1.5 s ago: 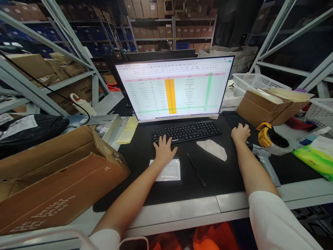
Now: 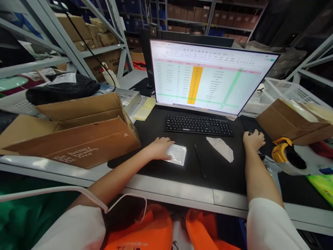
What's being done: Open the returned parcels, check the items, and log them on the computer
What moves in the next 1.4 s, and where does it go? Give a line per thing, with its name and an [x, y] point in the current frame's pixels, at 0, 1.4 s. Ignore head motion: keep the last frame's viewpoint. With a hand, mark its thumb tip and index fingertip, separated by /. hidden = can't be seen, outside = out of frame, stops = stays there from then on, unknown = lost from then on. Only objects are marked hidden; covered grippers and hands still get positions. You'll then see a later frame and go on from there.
left hand: [170, 159]/[174, 143] [170, 149]/[167, 148]

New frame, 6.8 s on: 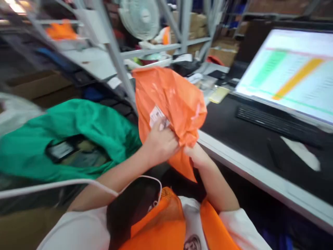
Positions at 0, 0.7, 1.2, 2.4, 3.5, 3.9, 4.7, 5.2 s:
orange mailer bag: [171, 111] [245, 156] [228, 138] [231, 137] [233, 137] [242, 126] [274, 109] [281, 114]
black utility knife: [274, 154] [274, 154] [274, 154] [274, 154] [274, 154] [271, 148] outside [321, 108]
left hand: [176, 132]/[174, 138] [247, 135]/[242, 129] [225, 107]/[226, 109] [230, 109]/[224, 112] [223, 119]/[218, 116] [249, 94]/[238, 96] [290, 80]/[276, 81] [311, 97]/[296, 98]
right hand: [188, 151]/[179, 134] outside outside outside [297, 136]/[300, 135] [277, 153]/[280, 158] outside outside/[327, 106]

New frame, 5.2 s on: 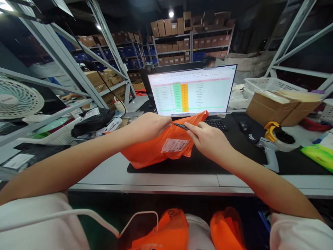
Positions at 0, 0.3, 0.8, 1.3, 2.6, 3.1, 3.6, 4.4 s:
orange mailer bag: [162, 144] [162, 140] [165, 145] [163, 146] [184, 161] [169, 155] [151, 155] [157, 156]
left hand: [169, 125]/[167, 126] [158, 121]/[156, 123] [188, 122]/[180, 129] [181, 126]/[170, 134] [160, 153]/[155, 157] [169, 138]/[168, 142] [159, 146]/[156, 150] [170, 144]/[162, 154]
right hand: [187, 133]/[183, 125] [244, 115]/[244, 115] [196, 135]/[196, 125] [187, 140]/[191, 146] [215, 168]/[220, 177] [190, 150]/[194, 156] [178, 144]/[173, 137] [185, 137]/[181, 139]

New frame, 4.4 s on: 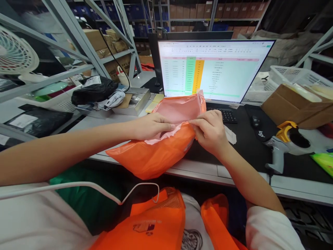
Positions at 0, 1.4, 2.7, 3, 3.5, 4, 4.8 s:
orange mailer bag: [161, 139] [167, 127] [155, 135] [163, 128] [185, 130] [189, 139] [184, 136]
left hand: [177, 128]/[166, 138] [163, 106]/[156, 116] [185, 110]/[177, 116] [174, 104]/[166, 108] [163, 98]/[163, 96] [192, 131]/[183, 135] [158, 116]/[138, 117]

